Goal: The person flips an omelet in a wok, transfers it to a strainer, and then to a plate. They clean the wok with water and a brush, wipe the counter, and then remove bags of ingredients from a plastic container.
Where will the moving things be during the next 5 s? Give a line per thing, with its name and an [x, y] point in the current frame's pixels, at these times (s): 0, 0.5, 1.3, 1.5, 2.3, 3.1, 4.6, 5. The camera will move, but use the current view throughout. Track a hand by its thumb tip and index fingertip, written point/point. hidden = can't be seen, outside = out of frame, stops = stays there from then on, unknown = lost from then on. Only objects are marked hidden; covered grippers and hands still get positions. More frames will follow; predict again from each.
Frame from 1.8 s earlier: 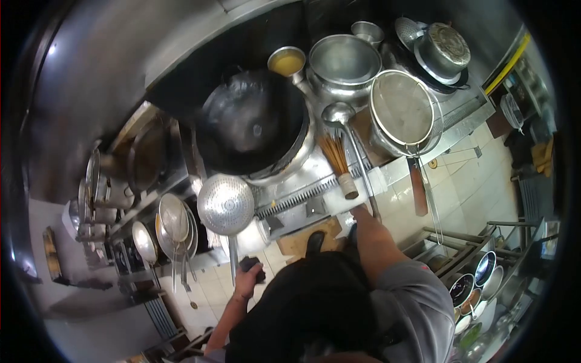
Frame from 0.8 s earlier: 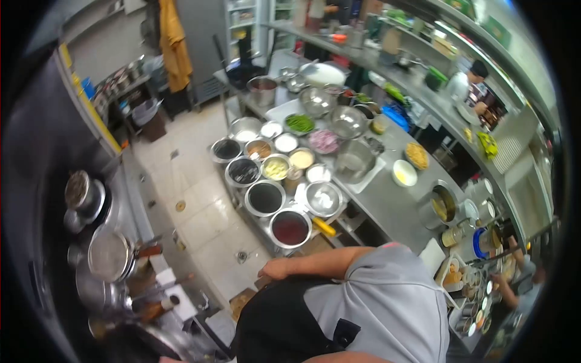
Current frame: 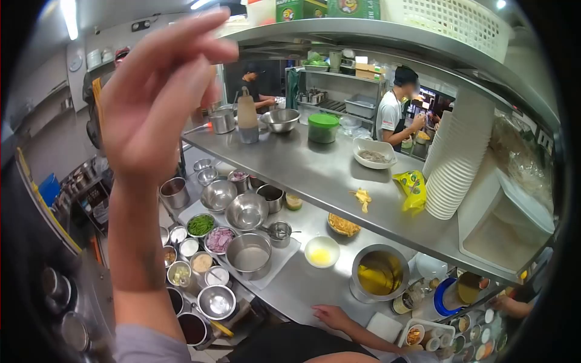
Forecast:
clear plastic container with orange latches: [261, 11] [266, 6] hidden hidden [301, 297] [300, 297] [294, 289] [295, 290]
clear lid with orange handle: hidden outside hidden hidden [301, 291] [301, 291] [351, 321] [351, 321]
left hand: [196, 70]/[213, 15] outside [163, 14]/[161, 11] unknown
right hand: [315, 312]/[311, 305] [350, 318]/[353, 311] [339, 312]/[339, 309] unknown

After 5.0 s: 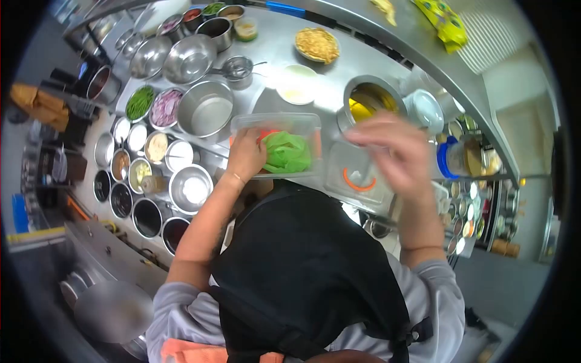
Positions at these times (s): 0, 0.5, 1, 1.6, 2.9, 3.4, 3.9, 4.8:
green plastic bag: [286, 152] [292, 157] [282, 156] [318, 67] [361, 102] [384, 138] [379, 135] [368, 161]
red plastic bag: [268, 134] [268, 134] [268, 134] [268, 134] [276, 152] [266, 130] [281, 156] [281, 156]
left hand: [263, 140]/[259, 127] [263, 143]/[262, 133] [274, 139]/[271, 128] [254, 94]/[271, 90] [278, 145]/[270, 134] [272, 129]/[273, 111] [275, 140]/[275, 120] [284, 94]/[284, 95]
right hand: [365, 155]/[350, 145] [332, 159]/[320, 157] [284, 177]/[283, 145] [323, 61]/[312, 54] [369, 113]/[367, 101] [392, 145]/[395, 134] [392, 147]/[391, 138] [379, 171]/[377, 160]

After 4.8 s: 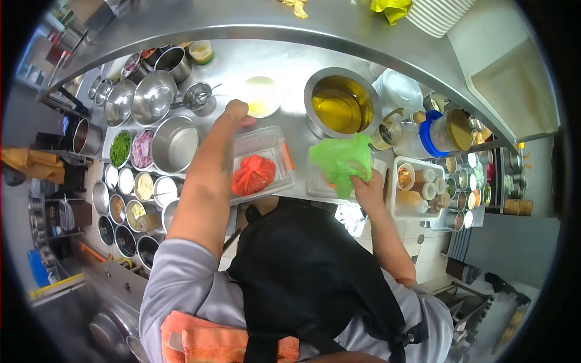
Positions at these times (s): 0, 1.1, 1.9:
green plastic bag: [342, 161] [293, 124] [293, 124]
white bowl with egg residue: [259, 96] [193, 262] [114, 286]
left hand: [246, 111]/[247, 111] [186, 290]/[190, 283] [170, 337]/[171, 336]
right hand: [351, 171]/[347, 161] [200, 240]/[193, 228] [107, 281]/[112, 277]

